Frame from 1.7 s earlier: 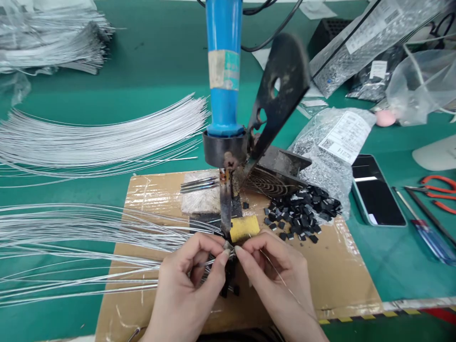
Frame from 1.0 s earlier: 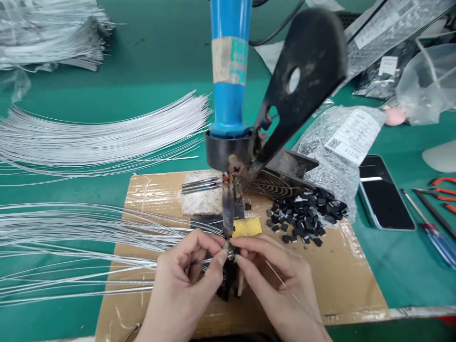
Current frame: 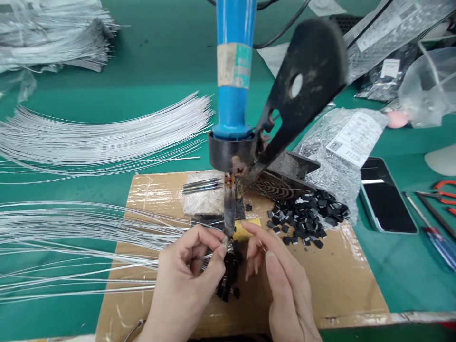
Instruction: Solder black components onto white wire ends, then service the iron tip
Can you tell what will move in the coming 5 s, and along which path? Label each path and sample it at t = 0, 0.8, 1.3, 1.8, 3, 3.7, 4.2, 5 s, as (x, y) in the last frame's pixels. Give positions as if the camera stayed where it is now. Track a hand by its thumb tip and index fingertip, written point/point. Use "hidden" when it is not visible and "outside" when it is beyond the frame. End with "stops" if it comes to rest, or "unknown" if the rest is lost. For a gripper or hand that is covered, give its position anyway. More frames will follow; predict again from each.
thin solder wire: hidden (253, 258) (276, 292) (287, 311) (286, 319) (282, 319) (282, 321) (282, 316)
left hand: (226, 245)/(220, 259) (222, 238)/(217, 253) (226, 240)/(218, 253) (224, 240)/(215, 251) (226, 240)/(218, 251) (225, 240)/(217, 251) (226, 241)/(218, 252) (228, 242)/(219, 255)
right hand: (267, 248)/(245, 227) (261, 246)/(253, 266) (250, 251)/(256, 278) (249, 253)/(258, 281) (249, 256)/(254, 282) (248, 257)/(253, 284) (247, 259)/(253, 289) (247, 256)/(250, 279)

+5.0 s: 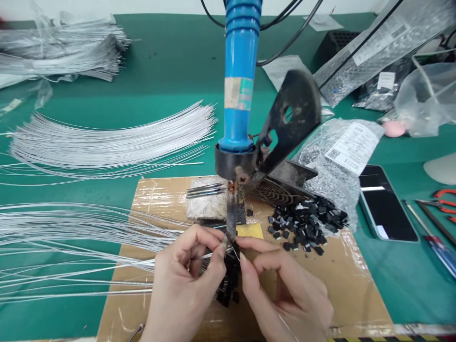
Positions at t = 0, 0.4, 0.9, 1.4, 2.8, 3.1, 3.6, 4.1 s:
bundle of white wires with black components: (132, 244) (132, 244) (130, 245) (133, 244) (133, 244) (132, 244) (130, 251) (118, 263)
thin solder wire: (281, 319) (280, 318) (280, 320) (279, 316) (280, 308) (282, 310) (283, 309) outside
left hand: (230, 246)/(221, 258) (229, 245)/(221, 258) (227, 245)/(221, 257) (226, 246)/(220, 256) (225, 244)/(221, 254) (227, 244)/(220, 253) (225, 270)/(222, 284) (220, 298)/(219, 310)
right hand: (248, 260)/(251, 282) (250, 259)/(251, 282) (249, 260)/(250, 286) (248, 259)/(247, 280) (246, 256)/(249, 278) (247, 256)/(248, 278) (244, 262)/(248, 291) (239, 292)/(239, 320)

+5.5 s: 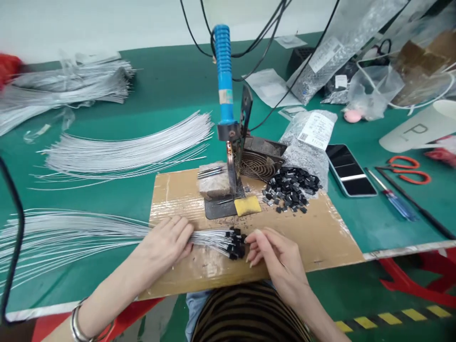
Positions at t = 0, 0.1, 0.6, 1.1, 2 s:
bundle of white wires with black components: (128, 233) (127, 236) (114, 258) hidden hidden
left hand: (187, 237)/(188, 236) (183, 239)/(188, 239) (187, 253)/(198, 251) unknown
right hand: (255, 232)/(245, 245) (267, 231)/(252, 244) (296, 307)/(266, 233) unknown

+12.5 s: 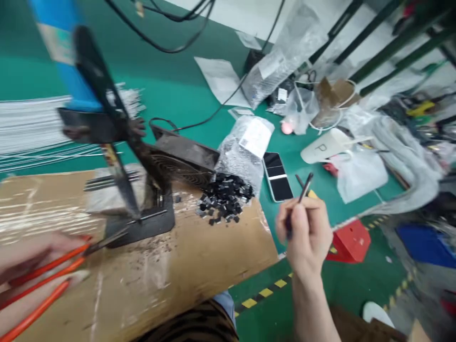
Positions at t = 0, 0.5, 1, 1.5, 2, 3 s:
yellow sponge: hidden (315, 199) (255, 211) (151, 235) (145, 241) (142, 241)
orange-handled scissors: hidden hidden (62, 276) (105, 251) (100, 272) (95, 274)
screwdriver with red and blue handle: (299, 204) (342, 205) (292, 215) (193, 224) (190, 235) (186, 237)
right hand: (296, 204)/(290, 211) (325, 197)/(328, 206) (272, 224)/(274, 215) (173, 231)/(174, 233) (173, 239)/(164, 238) (171, 236)/(162, 239)

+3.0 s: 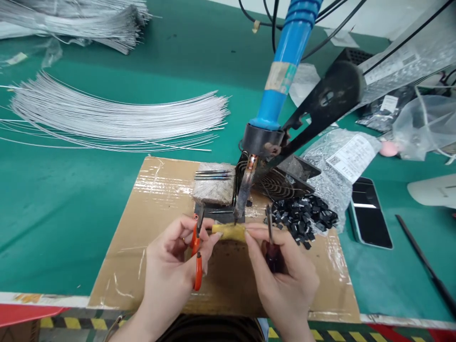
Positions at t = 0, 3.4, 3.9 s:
screwdriver with red and blue handle: (271, 244) (277, 221) (281, 219)
right hand: (253, 237)/(250, 237) (281, 221)/(287, 225) (284, 216)/(285, 217)

